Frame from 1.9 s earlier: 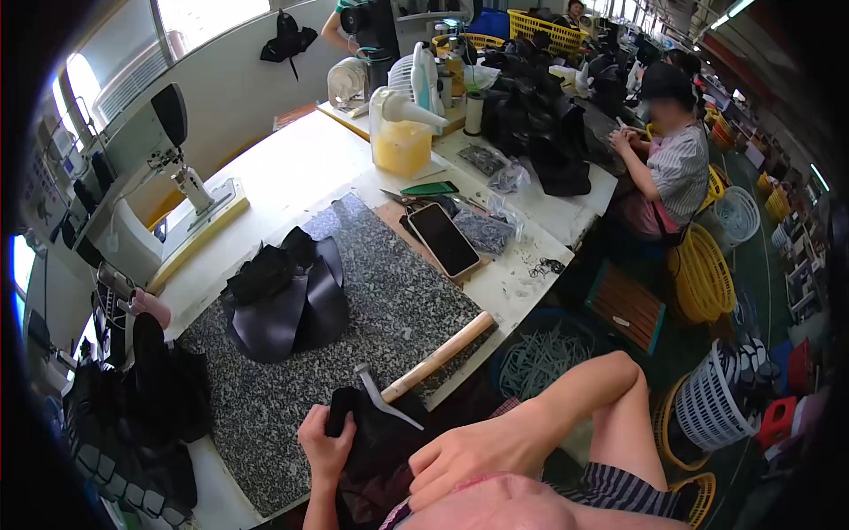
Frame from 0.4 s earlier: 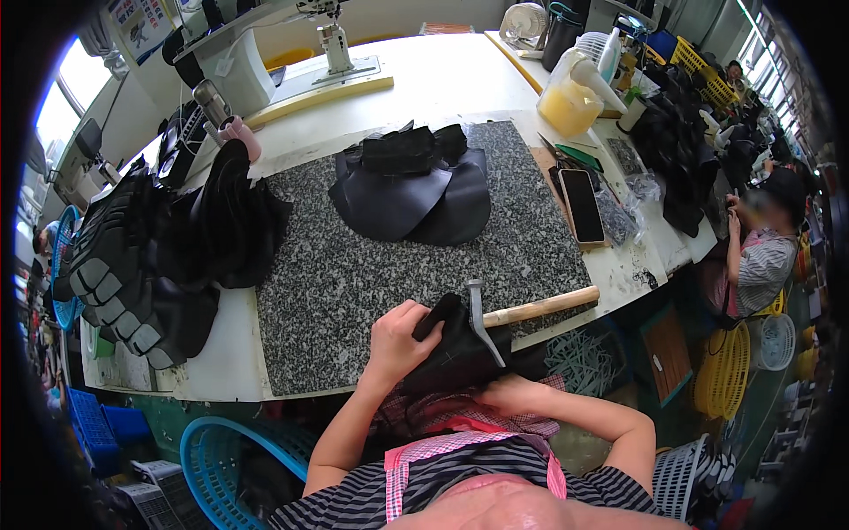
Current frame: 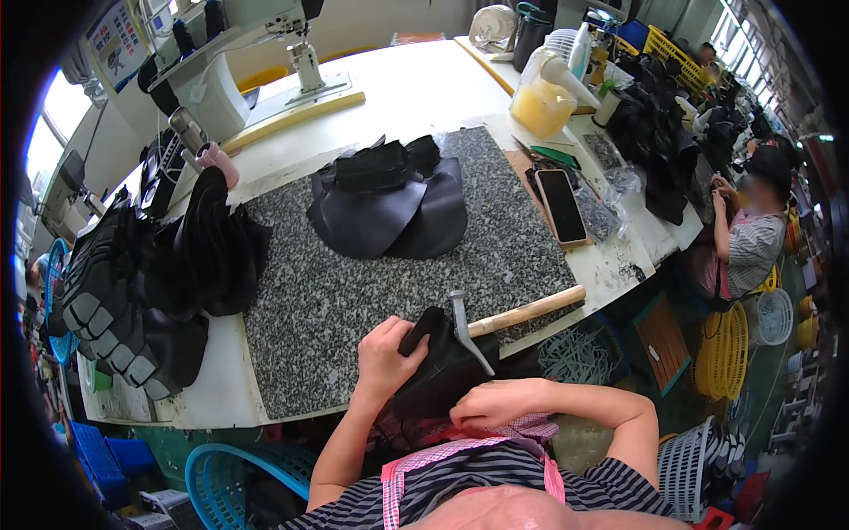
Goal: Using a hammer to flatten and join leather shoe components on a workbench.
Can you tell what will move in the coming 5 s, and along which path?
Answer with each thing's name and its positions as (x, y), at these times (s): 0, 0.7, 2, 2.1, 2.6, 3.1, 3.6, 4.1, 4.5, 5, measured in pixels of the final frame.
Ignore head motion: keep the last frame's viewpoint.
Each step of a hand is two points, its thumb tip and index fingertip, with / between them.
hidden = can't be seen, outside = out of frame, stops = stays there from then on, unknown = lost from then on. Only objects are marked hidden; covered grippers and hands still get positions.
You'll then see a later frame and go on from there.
black leather shoe upper: (438, 368) (442, 368) (451, 366) (446, 367) (422, 336) (428, 346) (433, 356) (418, 324) (430, 366) (430, 364)
right hand: (466, 424)/(459, 422) (533, 252)/(481, 318) (516, 299)/(511, 292) (514, 300)/(510, 294) (418, 428)/(414, 415) (406, 431)/(412, 413) (521, 463)/(525, 442) (622, 446)/(638, 424) (674, 456)/(675, 444) (518, 430)/(515, 422)

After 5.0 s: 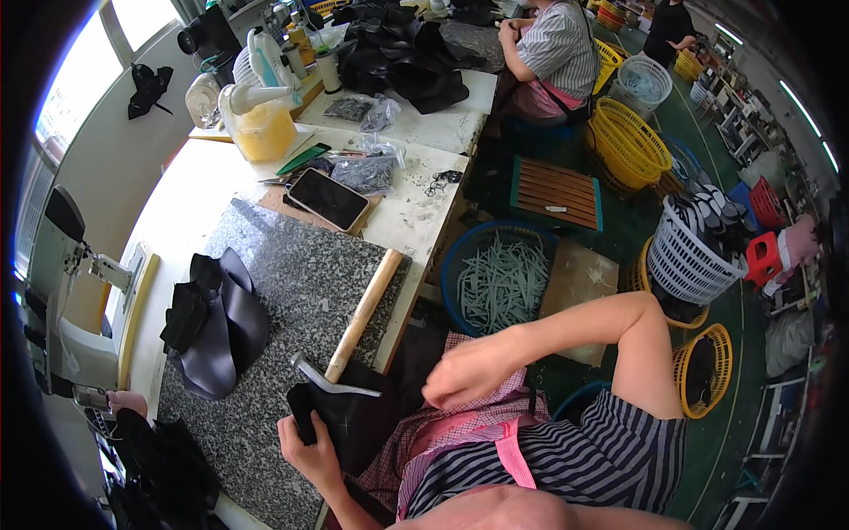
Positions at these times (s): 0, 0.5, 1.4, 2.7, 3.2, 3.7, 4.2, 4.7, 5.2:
wooden-handled hammer: (350, 339) (350, 339) (350, 339) (350, 339) (350, 339) (350, 339) (349, 331) (334, 309) (334, 311)
black leather shoe upper: (348, 417) (345, 419) (348, 416) (340, 406) (360, 407) (366, 417) (362, 414) (358, 413) hidden
left hand: (312, 416)/(303, 421) (310, 415)/(304, 418) (310, 415)/(303, 417) (313, 412)/(304, 415) (316, 403)/(305, 405) (325, 395)/(314, 397) (325, 398)/(312, 400) (323, 400)/(312, 405) unknown
right hand: (460, 410)/(453, 406) (482, 459)/(466, 458) (481, 404)/(465, 402) (402, 465)/(391, 459) outside (530, 483)/(522, 470) (352, 341)/(320, 330) (332, 320)/(323, 307) (337, 320)/(321, 311)

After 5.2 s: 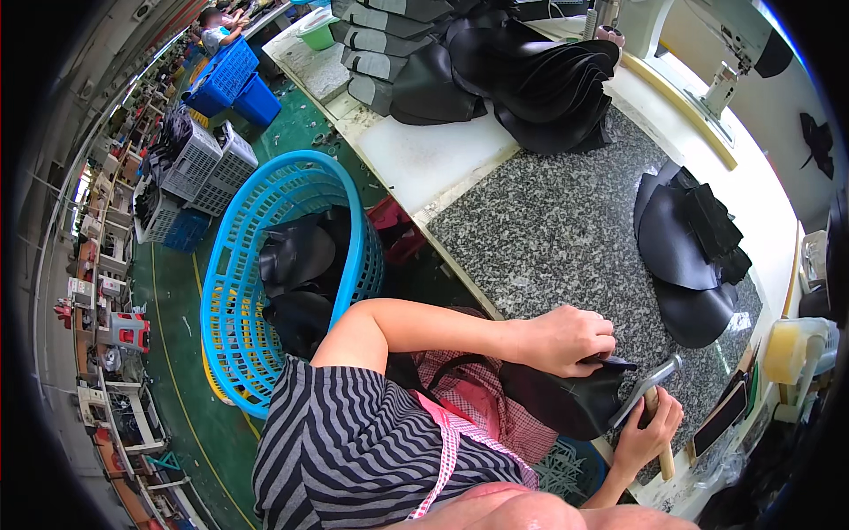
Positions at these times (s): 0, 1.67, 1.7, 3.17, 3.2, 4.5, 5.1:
wooden-handled hammer: (653, 401) (655, 407) (655, 407) (635, 471) (629, 471) (610, 455) (649, 451)
right hand: (645, 401)/(660, 392) (649, 405)/(663, 398) (650, 405)/(663, 399) (633, 474)/(625, 459) (623, 473)/(617, 459) (603, 451)/(617, 440) (641, 453)/(634, 442)

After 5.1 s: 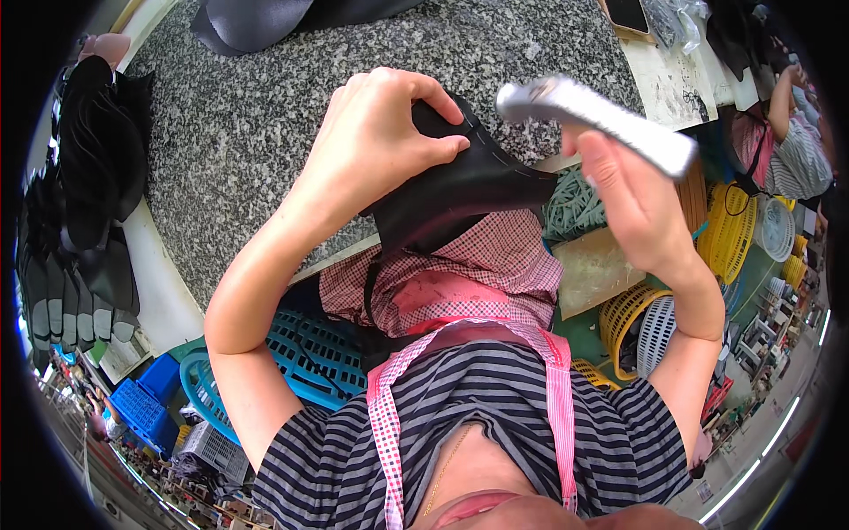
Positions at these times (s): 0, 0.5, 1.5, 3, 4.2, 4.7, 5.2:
wooden-handled hammer: (594, 119) (550, 135) (607, 96) (521, 163) (521, 152) (515, 178) (517, 162)
black leather shoe upper: (458, 183) (458, 187) (462, 173) (432, 183) stops
left hand: (456, 143)/(444, 115) (457, 142)/(444, 117) (436, 163)/(423, 139) (406, 186)/(405, 166) (413, 181)/(402, 166) (386, 191)/(389, 176) (401, 188)/(393, 163)
right hand: (586, 142)/(562, 133) (555, 156)/(528, 127) (565, 119)/(540, 95) (502, 187)/(505, 175) (507, 182)/(491, 154) (499, 198)/(496, 177) (504, 180)/(495, 157)

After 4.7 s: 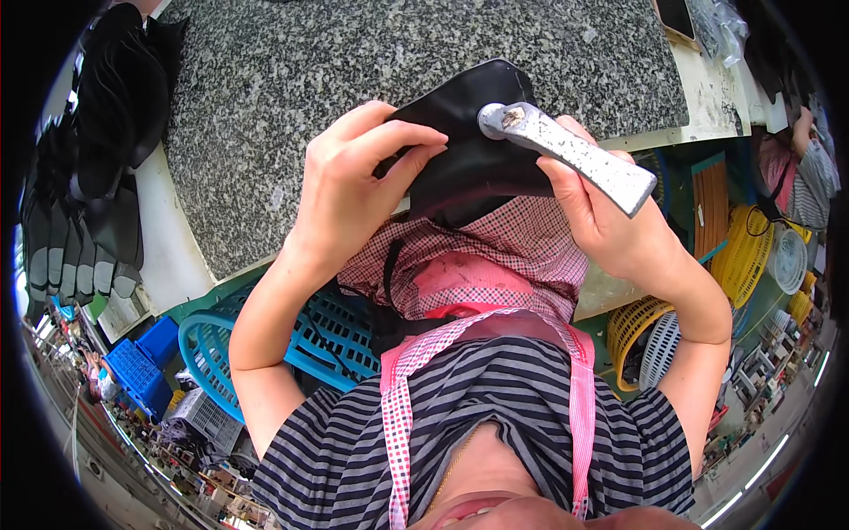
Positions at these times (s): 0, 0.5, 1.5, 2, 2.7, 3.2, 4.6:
wooden-handled hammer: (568, 152) (571, 135) (639, 96) (608, 124) (621, 96) (590, 141) (638, 102)
black leather shoe upper: (471, 146) (474, 146) (536, 121) stops
left hand: (428, 153)/(434, 136) (445, 152)/(439, 124) (495, 128)/(493, 109) (492, 132)/(495, 114) (491, 128)/(484, 106) (496, 135)/(494, 110) (484, 128)/(477, 104)
right hand: (549, 170)/(548, 149) (557, 152)/(549, 129) (611, 106)/(599, 79) (588, 136)/(578, 108) (602, 121)/(586, 96) (573, 156)/(567, 121) (617, 124)/(593, 86)

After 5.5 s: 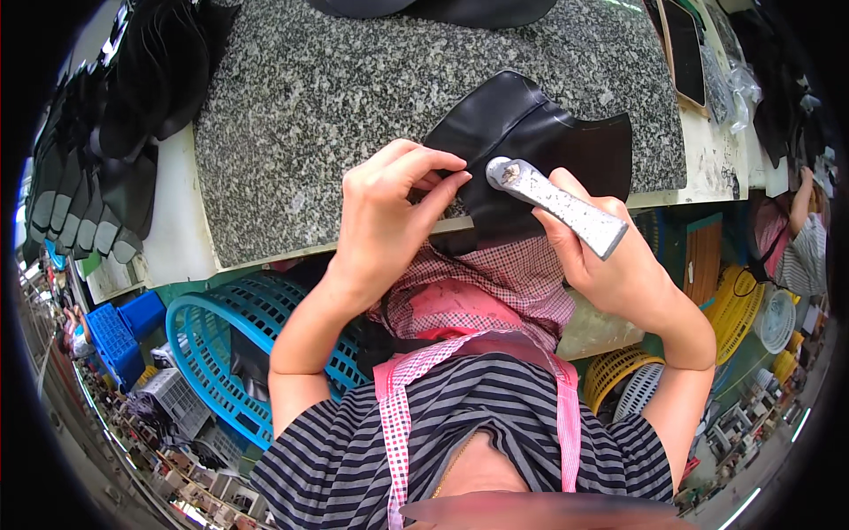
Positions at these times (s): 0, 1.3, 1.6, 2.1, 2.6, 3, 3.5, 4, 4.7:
wooden-handled hammer: (557, 203) (557, 180) (549, 187) (561, 228) (565, 224) (550, 198) (536, 202) (680, 186) (606, 158)
black leather shoe upper: (531, 148) (536, 145) (541, 147) (540, 156) (540, 160) (546, 152) (549, 151) (536, 171) (483, 198)
left hand: (457, 173)/(452, 158) (456, 186)/(457, 151) (467, 189)/(462, 149) (448, 154)/(458, 142) (469, 186)/(466, 141) (478, 192)/(470, 135) (467, 186)/(468, 127) (481, 194)/(466, 135) (439, 129)/(463, 155)
right hand: (538, 227)/(534, 197) (547, 203)/(542, 177) (536, 209)/(542, 186) (542, 232)/(547, 226) (552, 244)/(559, 226) (548, 225)/(532, 171) (523, 211)/(529, 208) (617, 186)/(641, 156) (557, 160)/(569, 177)

